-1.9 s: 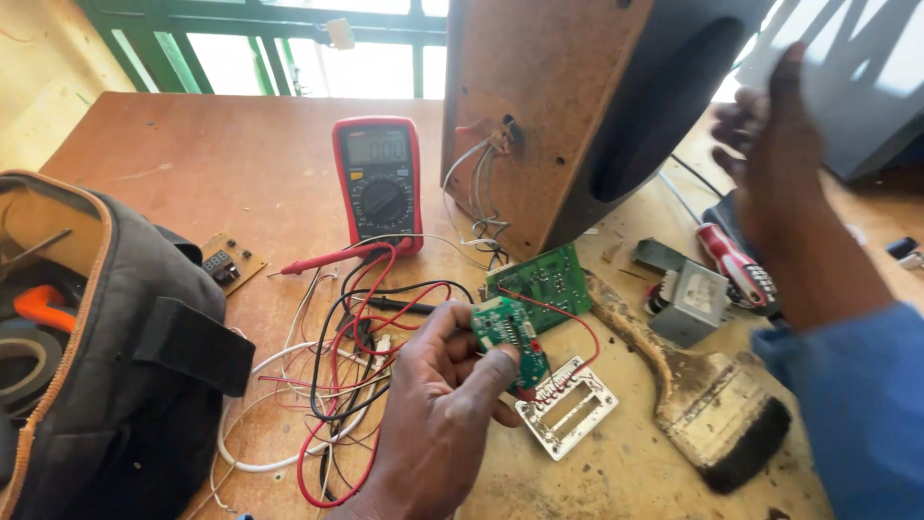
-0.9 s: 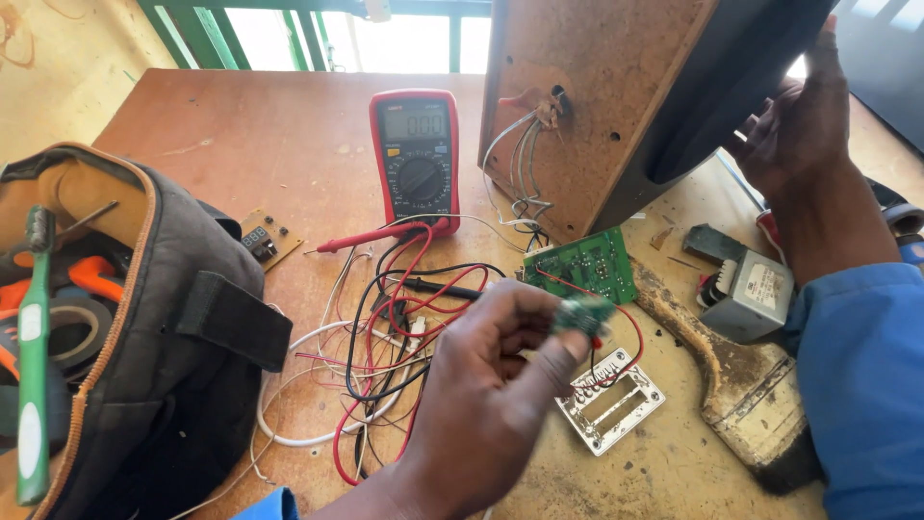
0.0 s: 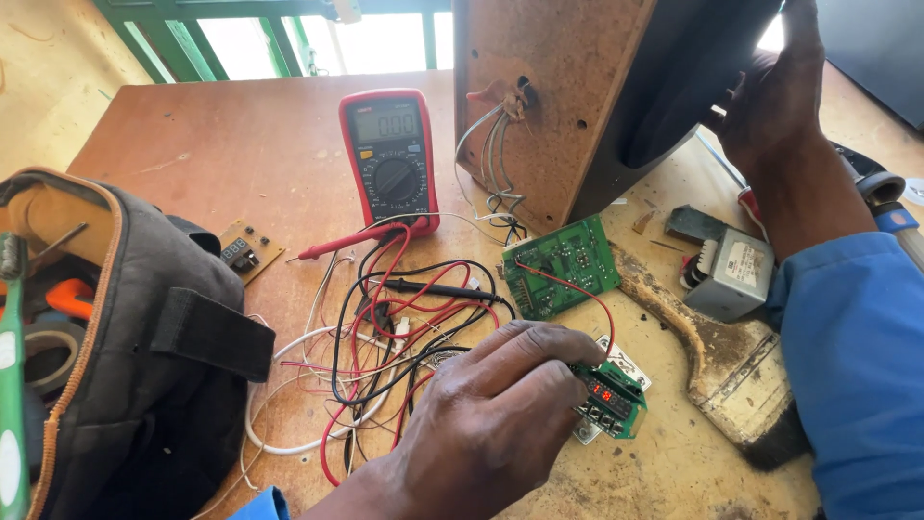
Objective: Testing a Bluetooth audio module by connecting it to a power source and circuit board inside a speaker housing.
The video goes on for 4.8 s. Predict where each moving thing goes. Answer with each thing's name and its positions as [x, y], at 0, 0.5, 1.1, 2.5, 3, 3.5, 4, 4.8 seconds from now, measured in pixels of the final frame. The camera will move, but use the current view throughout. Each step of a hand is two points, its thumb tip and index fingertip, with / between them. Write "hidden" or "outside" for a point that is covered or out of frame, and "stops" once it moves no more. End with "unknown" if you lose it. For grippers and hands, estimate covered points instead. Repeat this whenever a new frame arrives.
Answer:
small green Bluetooth audio module with LED display: [606, 400] [612, 407] [596, 382] [532, 338] [547, 327] [559, 289] [554, 287] [546, 290]
left hand: [579, 375]/[573, 403] [586, 385]/[587, 413] [564, 365]/[551, 395] [529, 339]/[516, 324] [545, 330]/[528, 310] [527, 324]/[524, 277] [527, 322]/[529, 263] [521, 325]/[532, 261]
right hand: outside/[699, 33] outside/[694, 30] outside/[677, 28] [582, 308]/[588, 247] [568, 363]/[546, 300] [582, 320]/[561, 256] [593, 318]/[561, 251] [582, 321]/[553, 257]

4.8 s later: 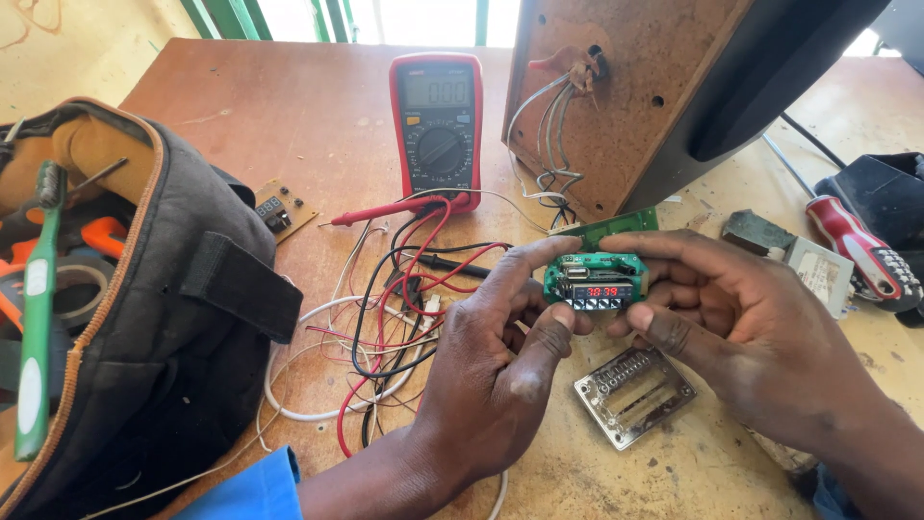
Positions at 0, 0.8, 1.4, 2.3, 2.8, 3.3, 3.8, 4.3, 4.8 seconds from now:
left hand: [567, 316]/[585, 248] [567, 315]/[586, 253] [575, 317]/[589, 256] [574, 319]/[586, 257] [564, 320]/[587, 264] stops

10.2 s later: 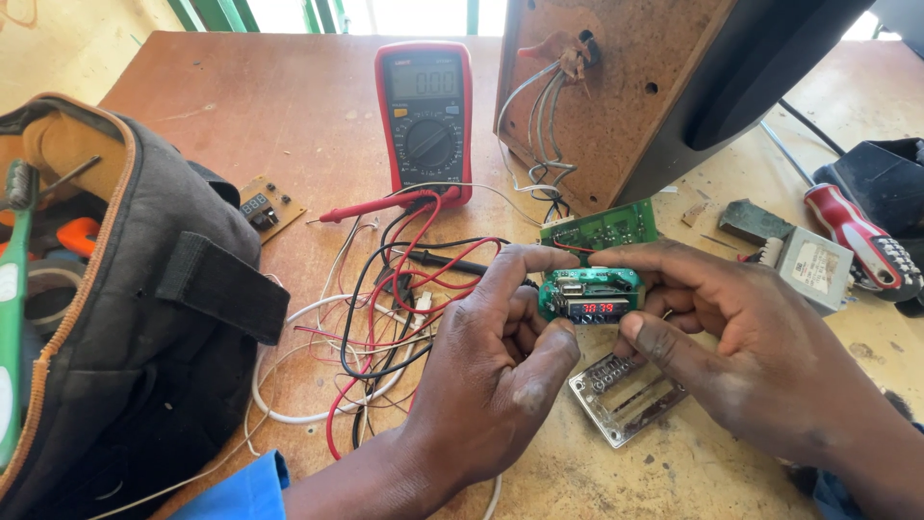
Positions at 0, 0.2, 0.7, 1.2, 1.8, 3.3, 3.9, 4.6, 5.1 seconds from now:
left hand: [564, 330]/[582, 276] [564, 328]/[579, 274] [563, 331]/[582, 277] [563, 332]/[578, 281] [566, 332]/[580, 279] [554, 285]/[568, 247] [554, 305]/[581, 247] [559, 294]/[570, 261] [555, 295]/[566, 269]
right hand: [624, 327]/[588, 262] [625, 326]/[589, 263] [623, 325]/[585, 263] [624, 326]/[588, 264] [625, 328]/[585, 266] [588, 353]/[598, 291] [578, 365]/[606, 316] [578, 369]/[604, 311] [576, 375]/[599, 312]

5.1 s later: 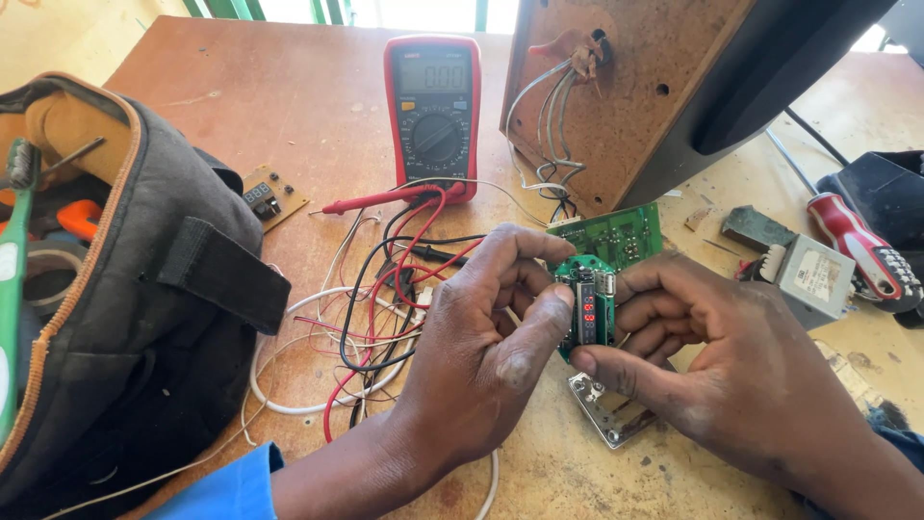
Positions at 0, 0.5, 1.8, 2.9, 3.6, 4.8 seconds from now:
left hand: [562, 292]/[573, 267] [565, 295]/[577, 268] [562, 321]/[579, 264] [568, 320]/[583, 263] [578, 326]/[587, 260] [564, 324]/[576, 266]

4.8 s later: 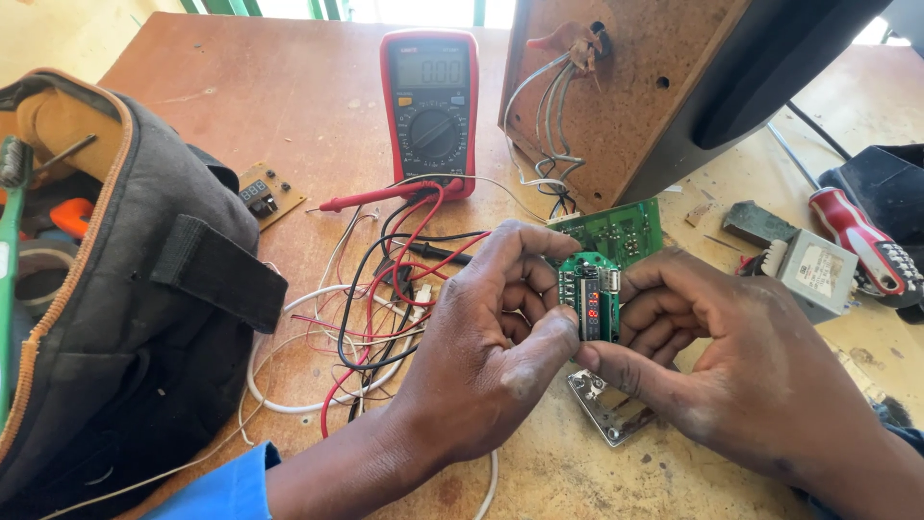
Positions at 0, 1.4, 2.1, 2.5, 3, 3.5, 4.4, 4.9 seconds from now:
left hand: [565, 322]/[577, 263] [571, 328]/[573, 275] [564, 321]/[575, 270] [562, 312]/[574, 271] [561, 308]/[578, 265] [558, 308]/[596, 257] stops
right hand: [581, 366]/[613, 314] [583, 370]/[613, 322] [582, 372]/[609, 315] [582, 374]/[606, 313] [578, 369]/[612, 320] [570, 369]/[609, 337] stops

